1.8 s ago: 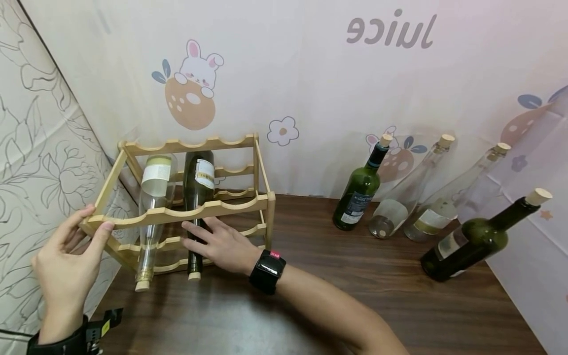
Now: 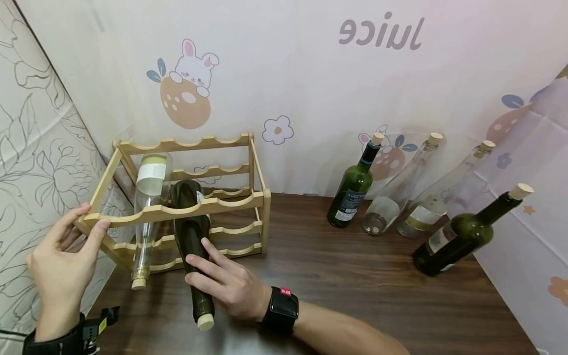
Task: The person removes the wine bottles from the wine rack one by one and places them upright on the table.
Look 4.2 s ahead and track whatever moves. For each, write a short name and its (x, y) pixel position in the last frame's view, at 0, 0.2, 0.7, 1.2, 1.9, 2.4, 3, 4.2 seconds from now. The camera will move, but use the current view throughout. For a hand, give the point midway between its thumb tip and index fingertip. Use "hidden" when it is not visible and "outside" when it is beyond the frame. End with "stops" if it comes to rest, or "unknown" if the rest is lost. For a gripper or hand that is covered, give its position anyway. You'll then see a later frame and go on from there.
tall tapered dark green wine bottle: (193, 235) (194, 243) (206, 271) (243, 290) (306, 280) (371, 237) (417, 230) (419, 222)
right hand: (201, 282) (205, 291) (230, 331) (279, 316) (327, 266) (396, 214) (449, 205) (453, 197)

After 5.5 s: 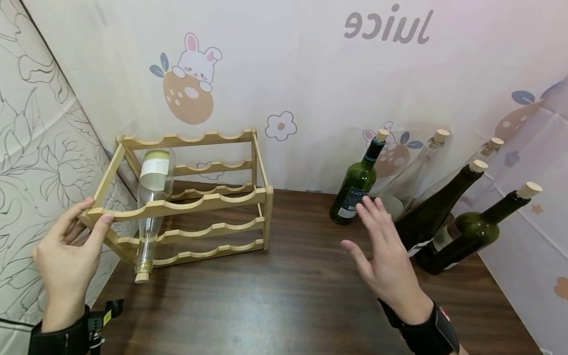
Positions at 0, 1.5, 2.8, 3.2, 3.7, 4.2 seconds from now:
clear wine bottle with white and gold label: (152, 200) (152, 200) (152, 200) (151, 202) (152, 204) (151, 212)
right hand: (362, 225) (207, 273) (152, 237) (148, 236) (144, 242) (143, 251)

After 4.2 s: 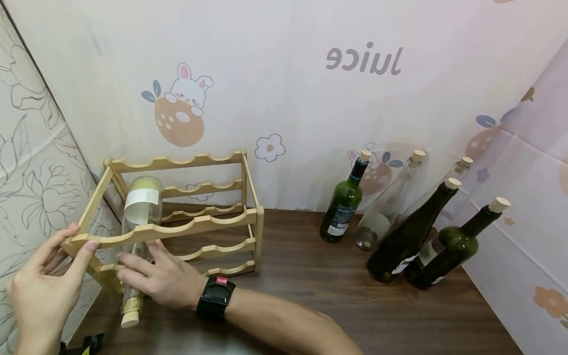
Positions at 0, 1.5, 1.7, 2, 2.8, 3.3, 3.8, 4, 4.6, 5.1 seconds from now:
clear wine bottle with white and gold label: (139, 234) hidden hidden (307, 293) (368, 233) stops

